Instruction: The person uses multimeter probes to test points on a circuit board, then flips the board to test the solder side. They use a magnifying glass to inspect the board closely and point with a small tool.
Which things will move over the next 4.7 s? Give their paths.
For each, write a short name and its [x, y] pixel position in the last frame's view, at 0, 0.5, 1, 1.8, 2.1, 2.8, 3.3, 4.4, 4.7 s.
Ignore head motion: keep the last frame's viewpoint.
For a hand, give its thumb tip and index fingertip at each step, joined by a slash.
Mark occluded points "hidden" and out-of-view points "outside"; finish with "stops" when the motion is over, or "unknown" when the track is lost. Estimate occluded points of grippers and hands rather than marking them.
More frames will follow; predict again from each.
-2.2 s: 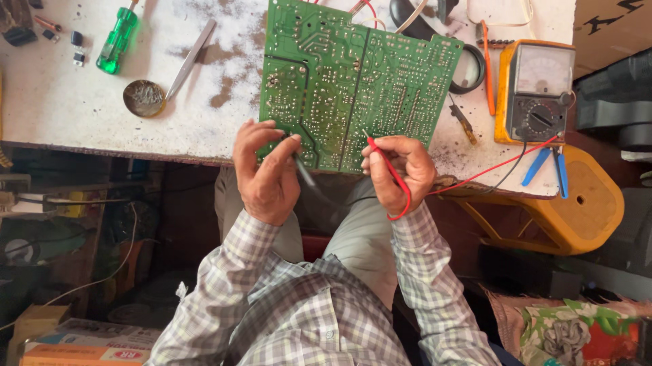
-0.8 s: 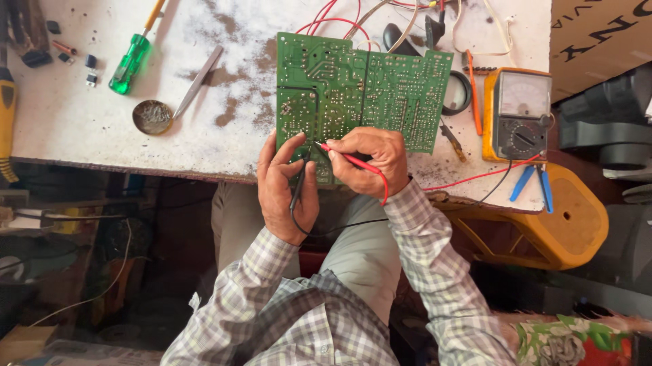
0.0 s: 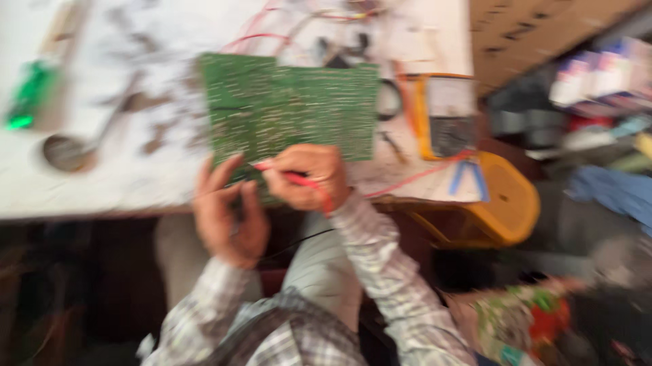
black multimeter probe: [237, 198] [250, 201] [251, 199] [232, 193] [232, 190] [236, 196] [229, 197] [235, 190] [233, 194]
left hand: [252, 182]/[242, 188] [265, 183]/[247, 189] [265, 180]/[247, 189] [245, 174]/[232, 175] [245, 173]/[234, 174] [252, 173]/[234, 176] [246, 175]/[238, 176] stops
right hand: [271, 171]/[268, 167] [275, 184]/[271, 171] [274, 179]/[272, 169] [265, 170]/[263, 166] [265, 168]/[263, 164] [268, 176]/[265, 166] [273, 170]/[274, 168] stops

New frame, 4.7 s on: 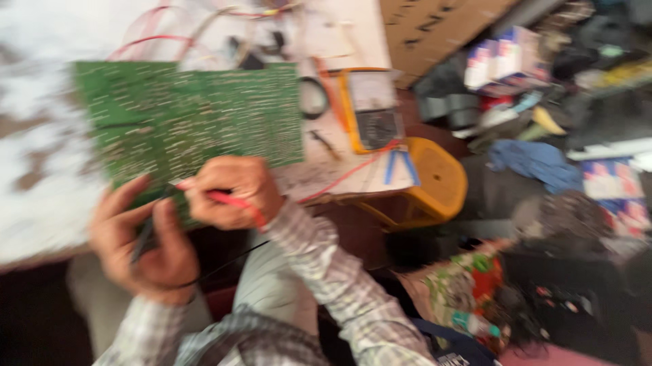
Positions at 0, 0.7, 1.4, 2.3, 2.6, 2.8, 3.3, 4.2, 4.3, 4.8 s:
green circuit board: [204, 130] [204, 132] [211, 123] [211, 122] [210, 123] [205, 126] [201, 128] [217, 139] [218, 138] [221, 135]
red multimeter probe: [214, 195] [217, 195] [213, 191] [215, 193] [211, 193] [213, 195] [214, 197] [291, 197] [288, 201] [283, 195]
black multimeter probe: [149, 226] [154, 223] [149, 220] [147, 218] [148, 219] [143, 226] [146, 225] [159, 270] [158, 269] [122, 258]
left hand: [166, 198]/[157, 205] [169, 197]/[158, 205] [165, 198]/[153, 202] [164, 196]/[150, 200] [163, 195]/[151, 199] [161, 193]/[153, 199] [164, 195]/[152, 203] [173, 241]/[155, 245] [172, 244]/[155, 246] [138, 232]/[119, 236]
right hand: [190, 190]/[191, 188] [196, 195]/[202, 191] [191, 185]/[189, 182] [191, 188]/[191, 186] [189, 187]/[190, 186] [188, 189]/[191, 189] [192, 192]/[191, 188] [282, 191]/[286, 183] [279, 197]/[284, 186] [275, 192]/[278, 182]

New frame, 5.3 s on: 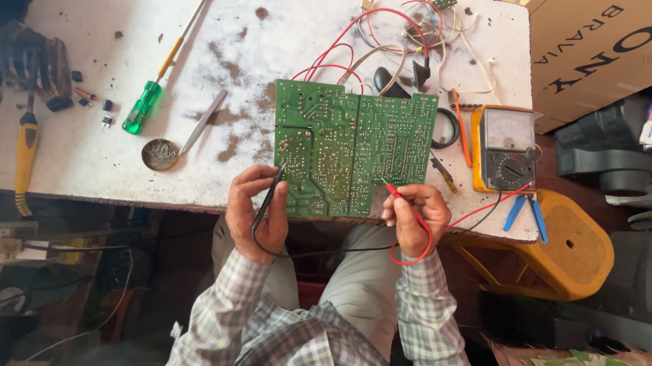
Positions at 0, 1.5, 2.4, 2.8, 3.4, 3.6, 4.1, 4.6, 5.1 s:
red multimeter probe: [403, 202] [401, 200] [397, 196] [396, 193] [396, 192] [396, 192] [347, 142] [337, 132] [338, 133]
black multimeter probe: [268, 198] [249, 181] [249, 174] stops
left hand: [282, 183]/[269, 181] [264, 160]/[256, 161] [263, 157]/[254, 159] stops

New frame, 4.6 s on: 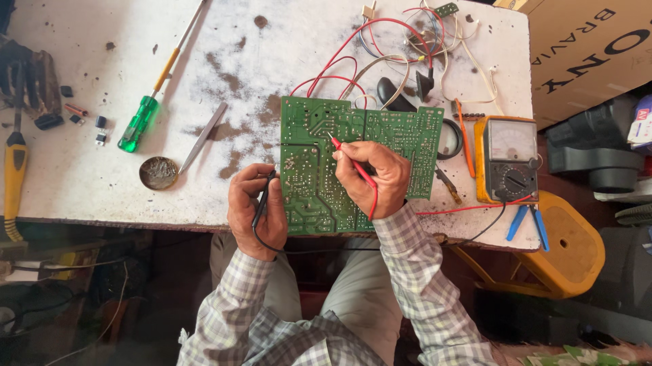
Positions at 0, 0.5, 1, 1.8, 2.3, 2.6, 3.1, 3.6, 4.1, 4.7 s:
green circuit board: [359, 166] [359, 166] [359, 166] [359, 166] [359, 166] [359, 166] [359, 166] [359, 166] [359, 166] [355, 181]
red multimeter probe: [351, 160] [352, 161] [353, 161] [380, 184] [410, 238] [406, 238] [414, 233] [411, 233] [462, 201] [427, 225]
black multimeter probe: [262, 200] [265, 201] [265, 202] [266, 208] [266, 212] [268, 212] [268, 216] [269, 214] [347, 162] [340, 174]
left hand: [276, 180]/[266, 183] [278, 181]/[268, 183] [278, 181]/[268, 184] [279, 187]/[269, 191] [280, 192]/[271, 195] [282, 193]/[271, 195] [282, 195]/[272, 195] [284, 193]/[274, 194] [366, 173]/[352, 162] [360, 182]/[348, 170]
right hand: [341, 151]/[345, 147] [343, 152]/[346, 148] [343, 154]/[346, 150] [375, 179]/[379, 174] [404, 231]/[408, 225] [402, 232]/[402, 227] [410, 229]/[411, 224] [408, 229]/[409, 222] [447, 198]/[461, 182] [423, 220]/[421, 207]

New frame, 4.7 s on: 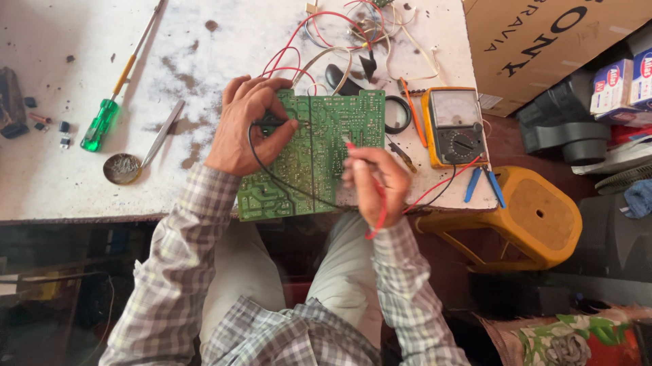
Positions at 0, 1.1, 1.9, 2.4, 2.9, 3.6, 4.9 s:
green circuit board: [310, 150] [312, 151] [295, 153] [296, 154] [295, 153] [298, 153] [306, 151]
red multimeter probe: [364, 166] [327, 143] stops
right hand: [359, 161]/[356, 150] [318, 136]/[322, 134] [315, 138]/[322, 135] [315, 137]/[321, 132] [312, 138]/[317, 132] [311, 139]/[317, 133] [318, 136]/[322, 133]

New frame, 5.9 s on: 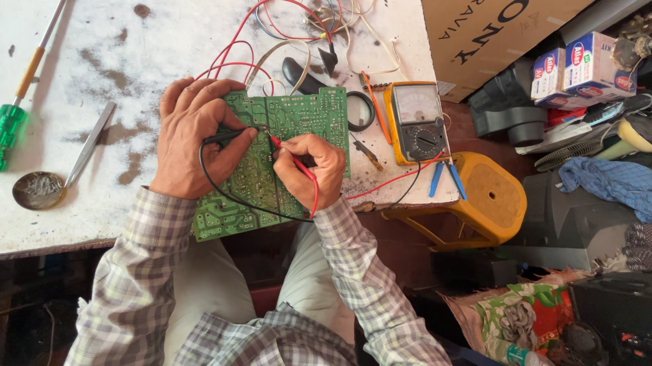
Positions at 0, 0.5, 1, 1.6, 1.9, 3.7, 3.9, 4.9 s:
red multimeter probe: [291, 156] [289, 155] [290, 155] [289, 155] [290, 155] [291, 154] [290, 154] [379, 168]
black multimeter probe: [226, 135] [227, 131] [230, 131] [229, 132] [228, 132] [228, 134] [226, 134] [246, 191]
left hand: [251, 135]/[233, 129] [254, 132]/[234, 125] [255, 131]/[236, 126] [254, 132]/[235, 126] [253, 132]/[234, 125] [253, 136]/[234, 131] [252, 137]/[234, 132] [263, 175]/[263, 165]
right hand: [280, 150]/[286, 148] [279, 149]/[284, 147] [279, 148]/[285, 146] [278, 149]/[284, 147] [279, 147]/[284, 146] [279, 147]/[282, 145] [278, 147]/[283, 144] [380, 170]/[379, 161]

